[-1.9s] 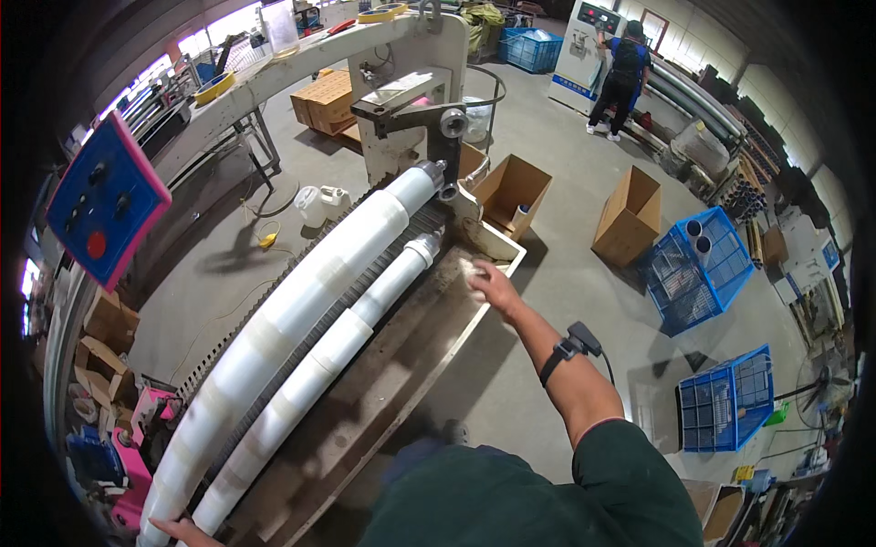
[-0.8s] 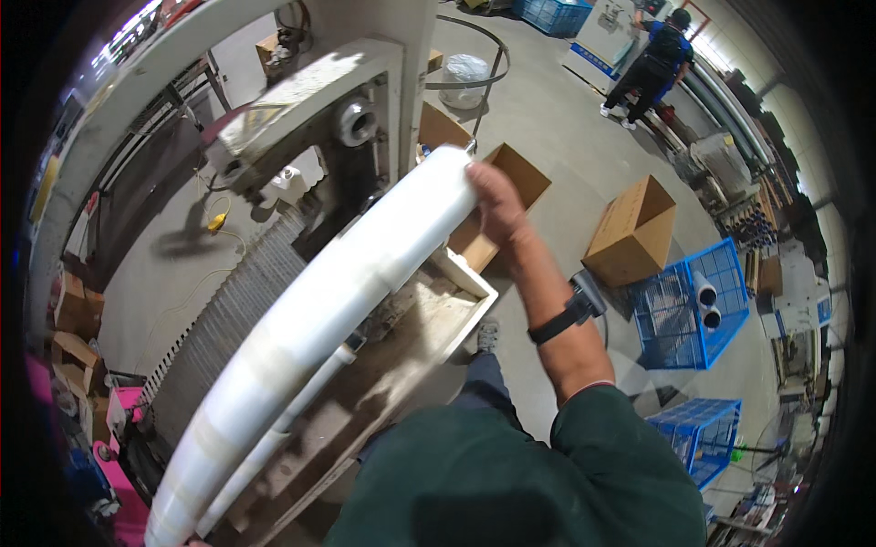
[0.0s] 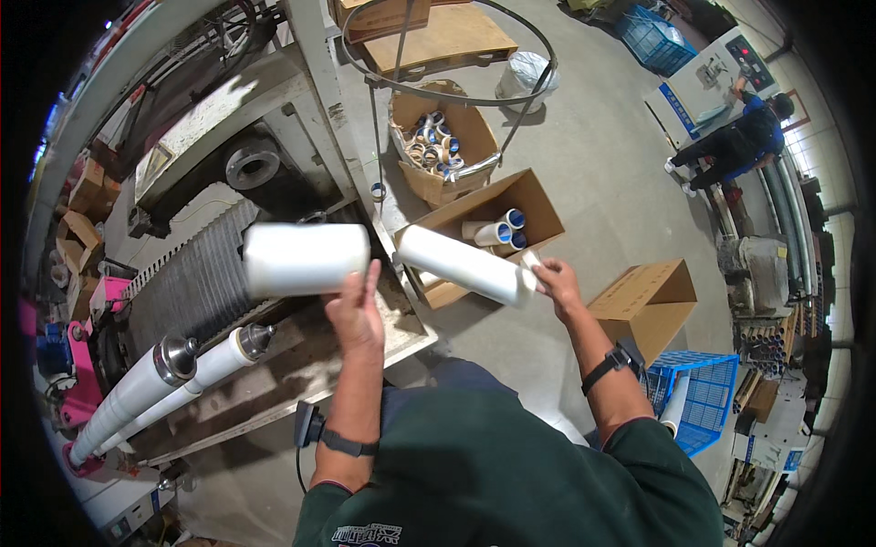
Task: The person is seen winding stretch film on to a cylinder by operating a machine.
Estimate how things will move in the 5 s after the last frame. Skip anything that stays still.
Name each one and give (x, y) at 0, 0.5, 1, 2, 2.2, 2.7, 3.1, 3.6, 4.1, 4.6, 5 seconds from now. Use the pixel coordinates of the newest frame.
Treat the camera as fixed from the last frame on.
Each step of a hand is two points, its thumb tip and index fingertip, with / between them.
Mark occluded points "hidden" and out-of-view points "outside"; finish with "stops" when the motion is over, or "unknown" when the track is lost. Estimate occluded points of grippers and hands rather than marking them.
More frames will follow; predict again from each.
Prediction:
short white film roll: (435, 253) hidden hidden (601, 277) (601, 277) (583, 280) (599, 270) (610, 237) (577, 224) (570, 206) (545, 210)
short white film roll: (494, 278) (574, 304) (574, 304) (574, 304) (574, 304) (576, 306) (607, 296) (664, 248) (651, 202) (629, 173) (621, 160)
short white film roll: (308, 258) (480, 249) (480, 249) hidden hidden hidden hidden hidden hidden hidden hidden
narrow film offcut ring: (531, 265) (540, 324) hidden hidden hidden hidden hidden hidden hidden hidden hidden
left hand: (356, 273)/(335, 255) (403, 338)/(387, 322) (373, 390)/(365, 381) (528, 305)/(523, 293) (551, 283)/(551, 272) (565, 271)/(558, 261) (563, 279)/(559, 268) (612, 227)/(589, 202) (581, 216)/(570, 203) (583, 219)/(576, 206) (545, 242)/(529, 237)
right hand: (536, 267)/(539, 264) (547, 315)/(540, 315) (567, 158)/(564, 154) (605, 329)/(601, 335) (591, 326)/(588, 333) (574, 316)/(567, 323) (605, 302)/(605, 305) (668, 272)/(653, 269) (656, 210)/(641, 203) (643, 183)/(643, 175) (637, 170)/(639, 161)

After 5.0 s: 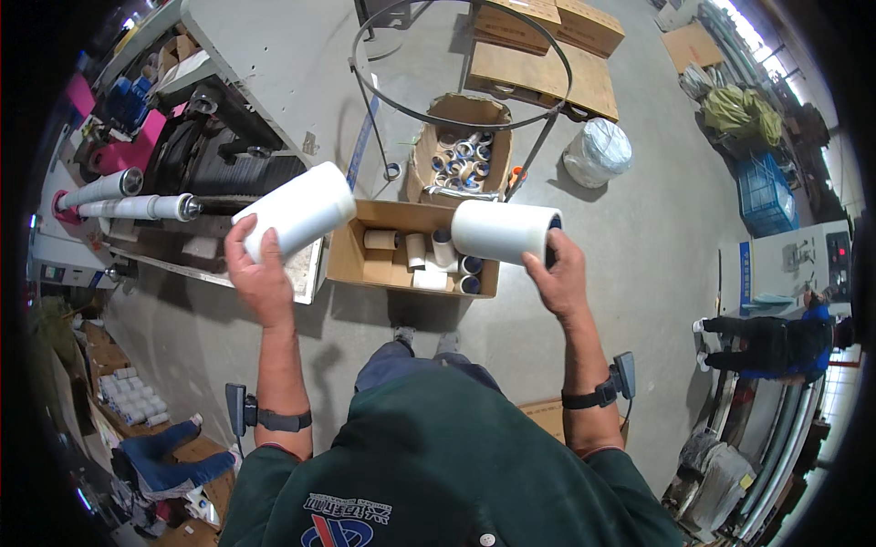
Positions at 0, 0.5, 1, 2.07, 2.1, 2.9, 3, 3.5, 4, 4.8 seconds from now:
short white film roll: hidden hidden hidden hidden hidden (121, 216) (124, 215) (143, 208) (176, 199) (310, 220)
narrow film offcut ring: hidden (179, 210) (179, 210) (166, 207) (165, 207) (203, 204) (209, 203) (243, 201) (246, 206) (441, 265)
left hand: (267, 233)/(253, 220) (339, 391)/(328, 386) (276, 369)/(273, 362) (127, 289)/(134, 292) (124, 280)/(132, 284) (120, 217)/(129, 217) (124, 218)/(133, 216) (136, 203)/(147, 200) (133, 205)/(142, 201) (311, 235)/(301, 220)
right hand: (527, 257)/(541, 250) (484, 349)/(488, 331) (339, 295)/(337, 274) (183, 219)/(189, 195) (181, 219)/(188, 196) (163, 209)/(176, 183) (166, 210)/(179, 182) (244, 222)/(272, 204) (250, 203)/(278, 202) (439, 264)/(458, 264)

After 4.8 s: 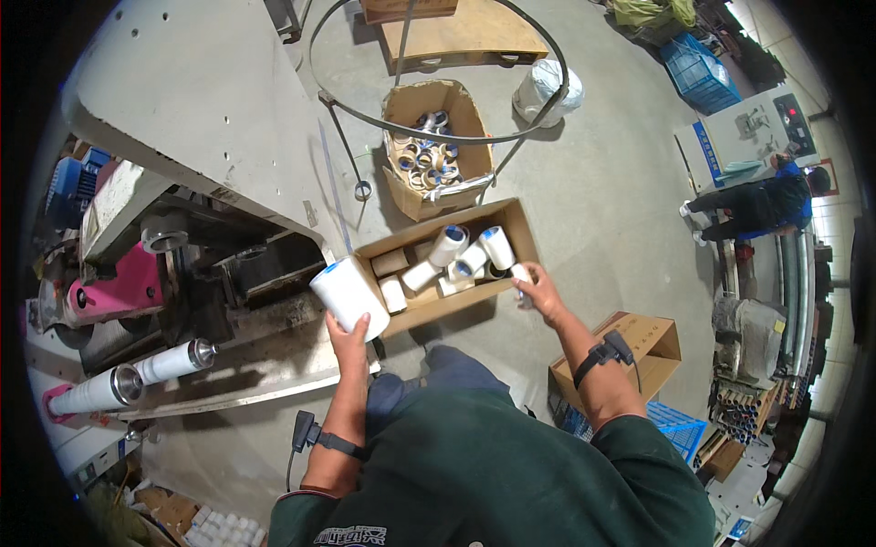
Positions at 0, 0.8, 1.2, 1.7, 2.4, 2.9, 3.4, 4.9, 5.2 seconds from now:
short white film roll: hidden hidden hidden hidden (91, 392) (91, 392) (91, 392) hidden (109, 390)
left hand: (365, 316)/(338, 303) (338, 434)/(325, 426) (297, 456)/(293, 451) (231, 475)/(232, 477) (184, 485)/(187, 485) (116, 457)/(119, 455) (89, 419)/(93, 415) (74, 390)/(77, 382) (82, 385)/(87, 374)
right hand: (514, 281)/(521, 270) (418, 291)/(413, 279) (218, 450)/(199, 439) (99, 386)/(82, 385) (74, 403)/(59, 392) (72, 405)/(59, 387) (69, 407)/(59, 390) unknown

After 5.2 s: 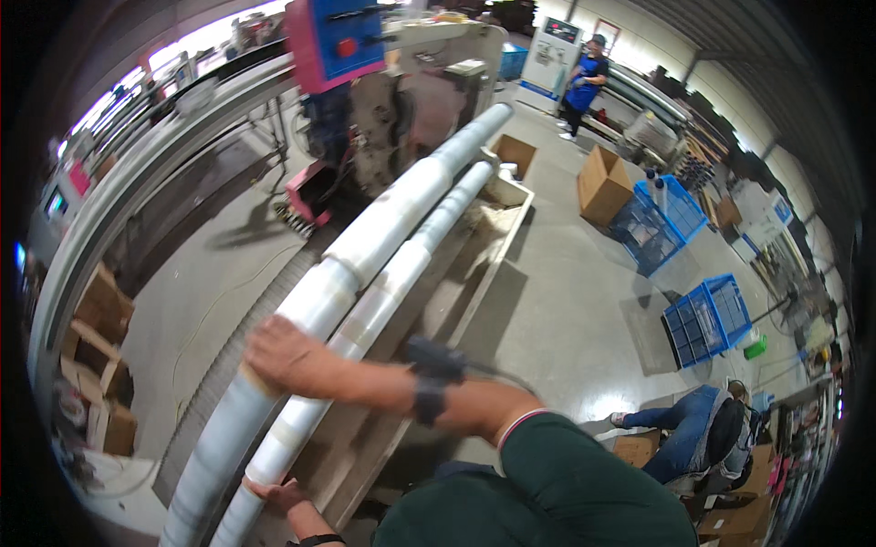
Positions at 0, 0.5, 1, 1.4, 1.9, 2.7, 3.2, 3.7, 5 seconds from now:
row of white film rolls: (359, 253) (380, 227) (500, 115) (530, 132) (530, 132) hidden hidden hidden hidden
short white film roll: (407, 263) (423, 241) (409, 264) (400, 275) hidden hidden hidden (483, 183) (530, 113)
short white film roll: hidden hidden hidden hidden hidden hidden hidden (399, 321) (470, 194)
left hand: (246, 483)/(248, 466) (283, 402)/(299, 392) (374, 322)/(393, 324) (434, 343)/(453, 342) (450, 310)/(449, 332) (302, 428)/(301, 435) (323, 386)/(318, 389) (393, 283)/(384, 279) (497, 145)/(493, 149)
right hand: (272, 375)/(257, 360) (301, 324)/(291, 300) (490, 130)/(480, 118) (524, 162)/(523, 159) (532, 133)/(527, 137) (488, 172)/(480, 182) (487, 164)/(484, 177) (484, 179)/(481, 179) (536, 114)/(538, 116)

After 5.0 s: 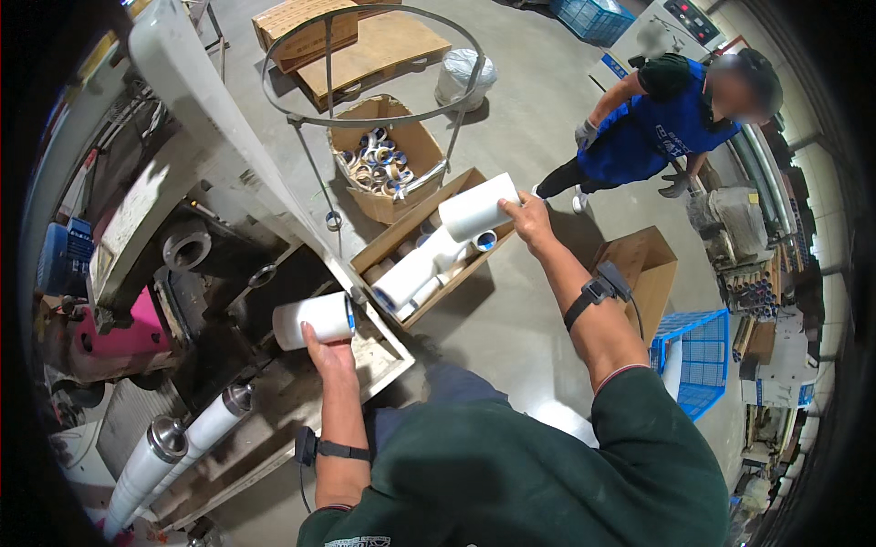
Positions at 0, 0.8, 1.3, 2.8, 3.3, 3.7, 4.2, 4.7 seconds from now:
short white film roll: (479, 206) (476, 190) (429, 236) hidden hidden hidden hidden hidden
short white film roll: (313, 320) (404, 288) (404, 288) hidden hidden hidden hidden hidden
short white film roll: hidden hidden hidden (140, 522) (135, 510) (143, 502) (164, 504) (171, 460)
left hand: (303, 323)/(313, 310) (379, 371)/(353, 354) (362, 462)/(353, 463) (202, 540)/(207, 537) (149, 514)/(151, 509) (140, 497)/(140, 487) (156, 468)/(162, 454) (152, 460)/(159, 448)
right hand: (501, 208)/(508, 209) (498, 192)/(493, 195) (458, 319)/(457, 320) (134, 492)/(108, 477) (140, 501)/(113, 481) (135, 510)/(115, 496) (177, 532)/(156, 518) (242, 466)/(233, 445)

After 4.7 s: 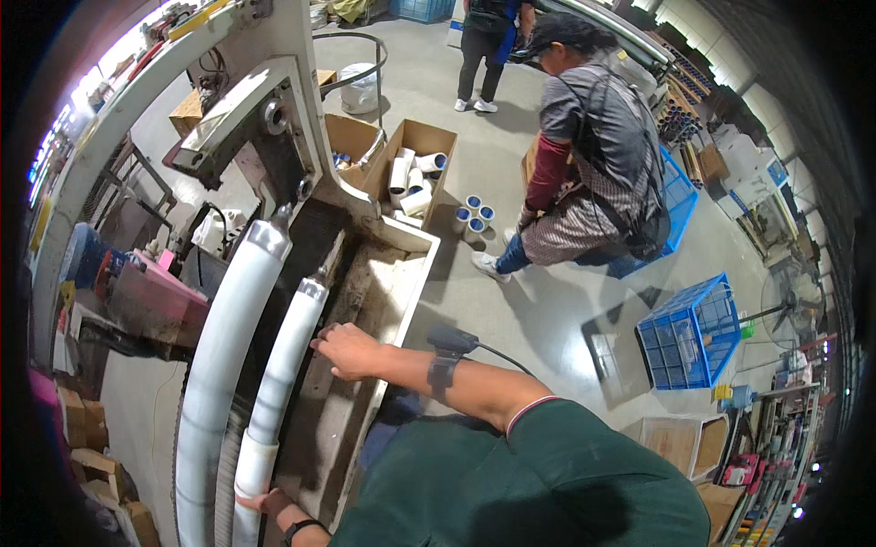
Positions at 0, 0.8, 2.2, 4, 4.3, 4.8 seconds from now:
long white film roll: (630, 173) (630, 173) (630, 173) (634, 174) (629, 165) (607, 174)
short white film roll: (255, 465) (331, 239) hidden hidden hidden hidden
left hand: (234, 494)/(239, 482) (296, 315)/(296, 307) (460, 153)/(460, 160) (617, 184)/(617, 176) (621, 157)/(621, 149) (611, 133)/(605, 131)
right hand: (338, 369)/(321, 345) (357, 262)/(343, 240) (567, 114)/(566, 105) (631, 185)/(634, 188) (632, 175)/(624, 176) (629, 166)/(615, 165)

